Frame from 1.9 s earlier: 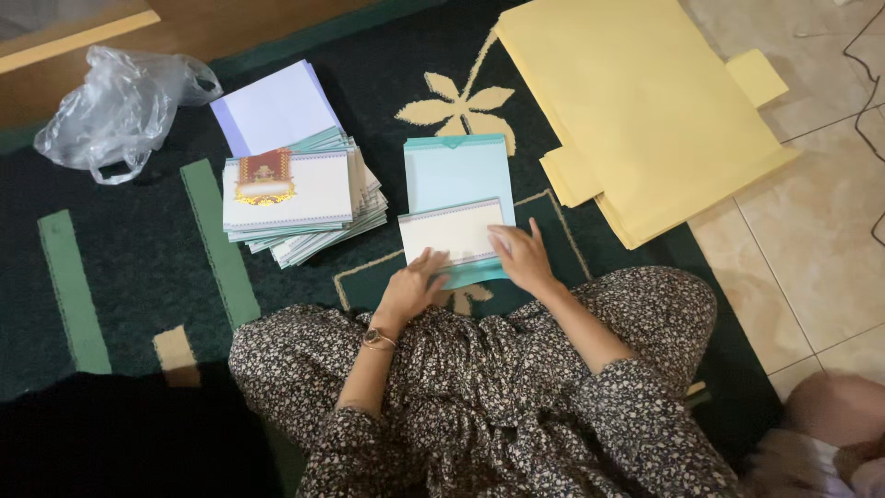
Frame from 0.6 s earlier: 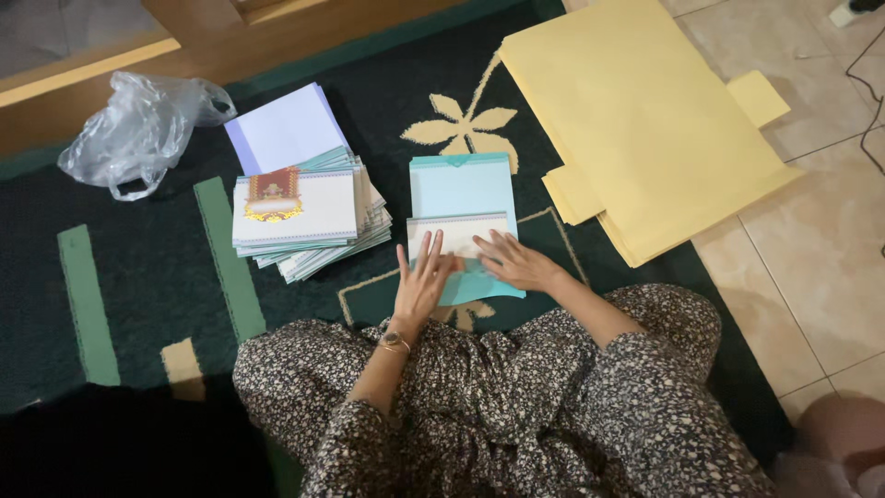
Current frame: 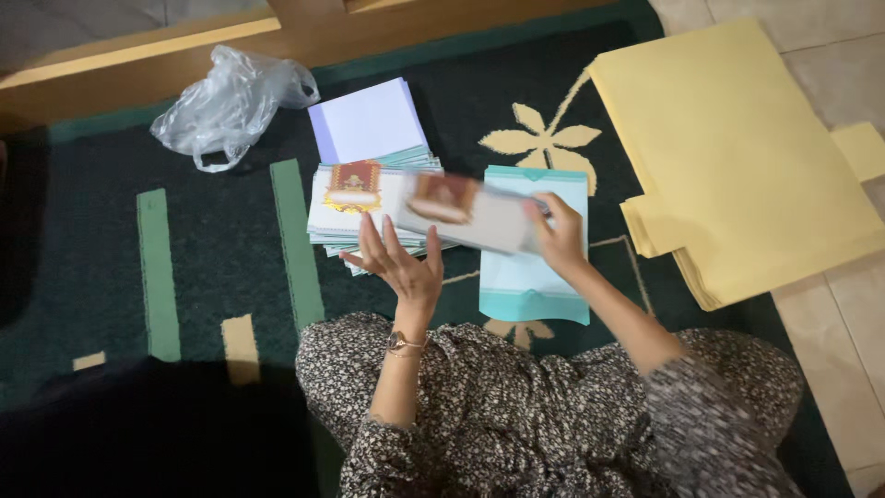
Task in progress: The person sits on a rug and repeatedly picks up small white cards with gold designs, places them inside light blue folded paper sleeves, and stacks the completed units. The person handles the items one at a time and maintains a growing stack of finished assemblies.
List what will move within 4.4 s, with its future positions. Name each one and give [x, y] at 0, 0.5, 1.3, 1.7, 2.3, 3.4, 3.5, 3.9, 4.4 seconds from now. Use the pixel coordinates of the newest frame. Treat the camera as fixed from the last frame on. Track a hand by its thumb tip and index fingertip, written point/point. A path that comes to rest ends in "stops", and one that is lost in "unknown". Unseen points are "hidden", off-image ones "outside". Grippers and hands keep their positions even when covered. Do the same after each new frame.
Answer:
white and light blue folding card: [466, 214] [383, 208] [350, 207] stops
white and light blue folding card: [532, 263] [532, 263] [537, 243] [538, 248] [548, 247] [546, 270] stops
left hand: [432, 223]/[388, 214] [420, 216]/[386, 191] [528, 265]/[492, 236] [495, 247]/[487, 232] [467, 239]/[464, 207] [541, 277]/[493, 242] [526, 277]/[486, 243] [523, 366]/[526, 295] [523, 300]/[519, 263]
right hand: [526, 202]/[525, 200] [421, 185]/[425, 175] [534, 269]/[583, 239] [552, 258]/[596, 229] [599, 258]/[586, 254] [556, 263]/[577, 231] [555, 264]/[578, 232] [543, 354]/[534, 296] [545, 301]/[539, 282]

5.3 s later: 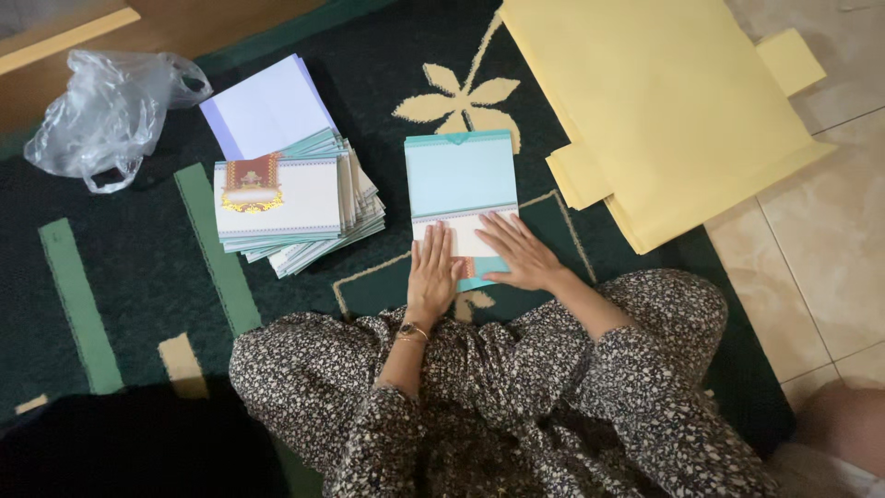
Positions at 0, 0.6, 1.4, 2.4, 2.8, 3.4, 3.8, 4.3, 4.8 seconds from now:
white and light blue folding card: [466, 238] [465, 245] [300, 186] [275, 193] stops
white and light blue folding card: [460, 174] [460, 174] [460, 174] [458, 211] [461, 208] [466, 198] [468, 214] stops
left hand: [465, 262]/[450, 229] [455, 284]/[458, 254] [319, 235]/[279, 225] [424, 240]/[398, 213] [455, 243]/[421, 213] [451, 243]/[428, 213] [405, 218]/[405, 193] [459, 222]/[451, 190] [462, 220]/[449, 190]
right hand: [478, 279]/[471, 232] [487, 272]/[490, 261] [360, 161]/[358, 146] [470, 235]/[521, 198] [485, 221]/[524, 190] [489, 154]/[501, 120] [540, 221]/[515, 217] [463, 215]/[455, 189] [484, 211]/[498, 180]

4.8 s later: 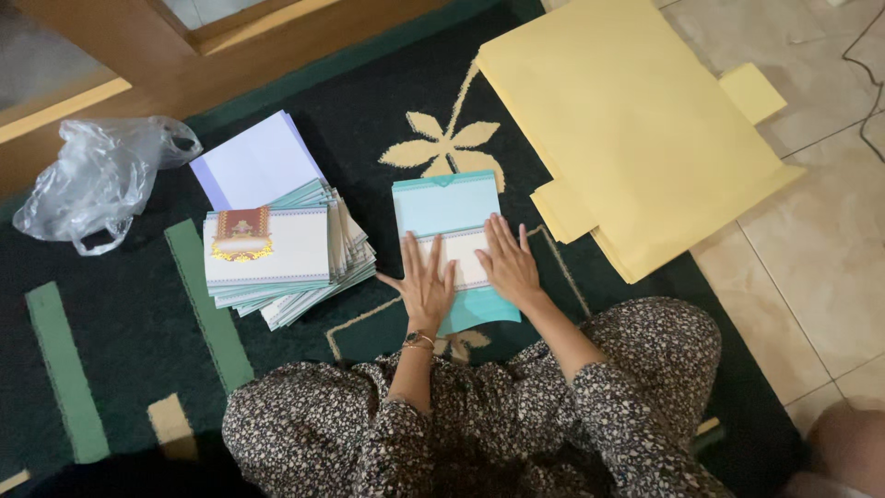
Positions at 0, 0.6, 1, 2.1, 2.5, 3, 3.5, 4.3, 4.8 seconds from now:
white and light blue folding card: [456, 261] [467, 271] [465, 273] [461, 268] [462, 272] [463, 276] [456, 296] [267, 250] [271, 248]
left hand: [453, 261]/[438, 233] [454, 269]/[422, 240] [454, 269]/[418, 240] [477, 317]/[463, 281] [448, 321]/[446, 288] [424, 308]/[437, 292] [411, 295]/[416, 291] [310, 276]/[273, 252] [319, 272]/[284, 254]
right hand: [474, 252]/[485, 221] [497, 237]/[519, 213] [528, 305]/[511, 281] [466, 309]/[458, 275] [500, 329]/[485, 289] [507, 306]/[499, 291] [503, 284]/[503, 281] [315, 209]/[319, 202] [425, 251]/[455, 218]

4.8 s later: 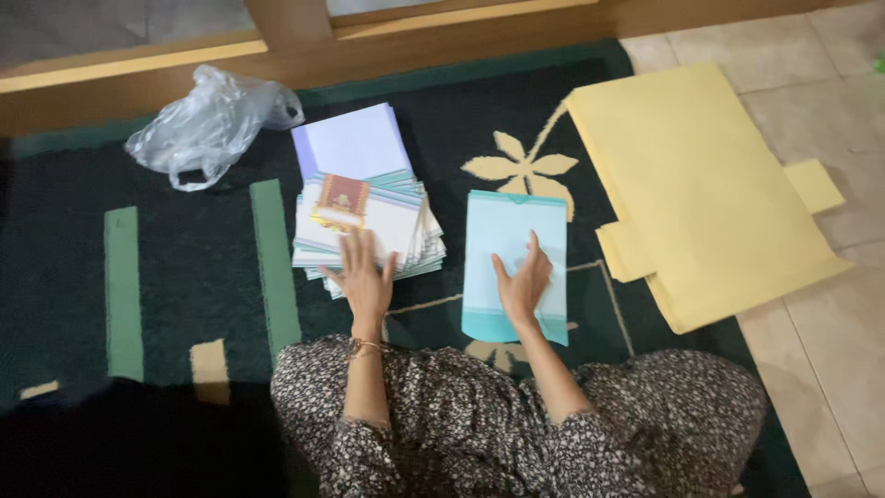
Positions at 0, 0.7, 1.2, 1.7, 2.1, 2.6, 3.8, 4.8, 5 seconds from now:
white and light blue folding card: [516, 266] [523, 268] [527, 264] [526, 269] [523, 270] [522, 270] [534, 263] [533, 272] [529, 280]
left hand: [396, 255]/[368, 230] [496, 311]/[476, 278] [498, 309]/[476, 276] [496, 310]/[475, 276] [496, 310]/[474, 277] [494, 309]/[472, 275] [484, 251]/[486, 249] [494, 275]/[492, 275] [513, 301]/[495, 282]
right hand: [495, 259]/[533, 233] [538, 274]/[578, 256] [556, 209]/[574, 200] [556, 213]/[556, 204] [561, 227]/[565, 206] [562, 227]/[565, 223] [578, 260]/[572, 256] [572, 280]/[571, 279] [566, 300]/[562, 296]

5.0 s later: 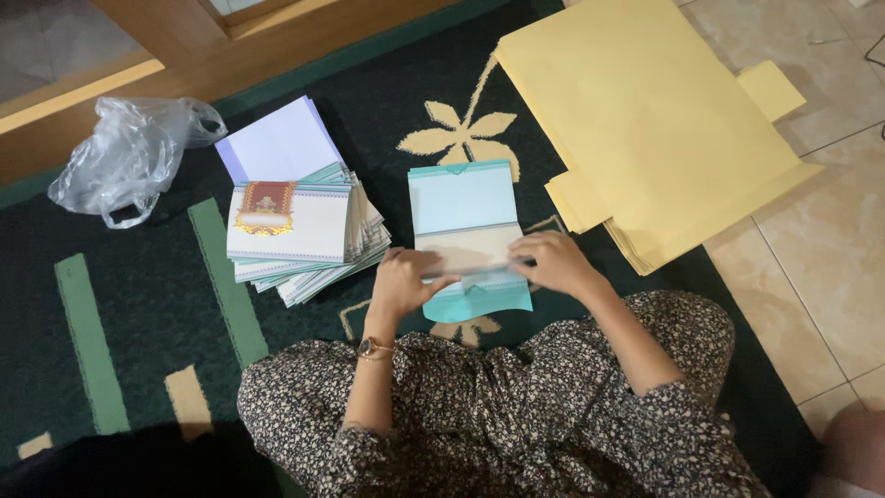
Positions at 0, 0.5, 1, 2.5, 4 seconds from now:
white and light blue folding card: [467, 253] [460, 255] [463, 252] [468, 254] [456, 271]
left hand: [455, 277]/[437, 260] [467, 264]/[461, 233] [470, 267]/[420, 234] [470, 265]/[437, 229] [481, 322]/[465, 274]
right hand: [512, 265]/[509, 261] [463, 256]/[452, 229] [473, 236]/[486, 205] [508, 276]/[528, 249] [463, 324]/[451, 276]

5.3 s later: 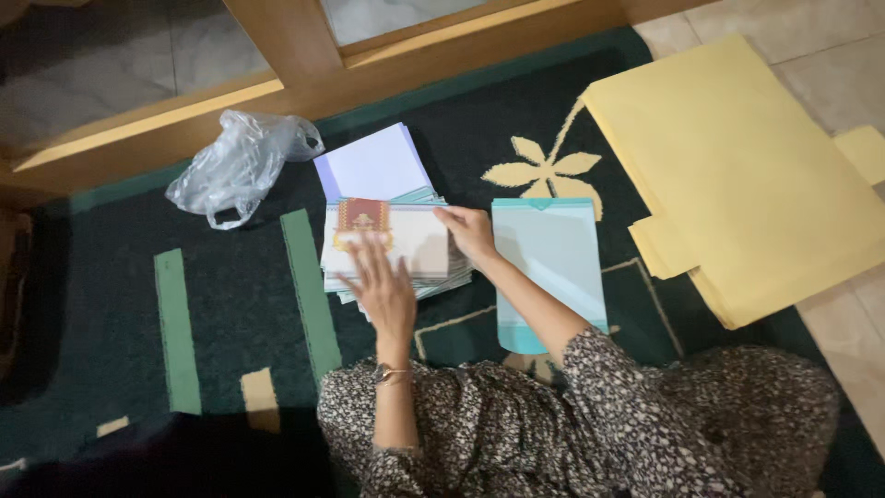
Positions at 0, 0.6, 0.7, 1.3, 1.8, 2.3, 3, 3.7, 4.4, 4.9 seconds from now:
white and light blue folding card: [549, 268] [549, 268] [562, 273] [583, 278] [613, 286] [619, 292] [602, 298] [598, 314] [594, 329] [589, 314]
left hand: [400, 256]/[376, 234] [425, 258]/[402, 235] [443, 267]/[435, 246] [542, 296]/[510, 270] [508, 283]/[507, 268] [494, 276]/[489, 257] [554, 300]/[549, 271] [549, 300]/[521, 268] [583, 354]/[551, 309] [559, 368]/[541, 322]
right hand: [435, 211]/[438, 208] [548, 243]/[551, 233] [575, 260]/[588, 247] [575, 281]/[597, 264] [601, 244]/[619, 193] [580, 301]/[578, 293] [545, 302]/[551, 272] [564, 334]/[576, 285] [561, 327]/[554, 308] [564, 364]/[558, 317]

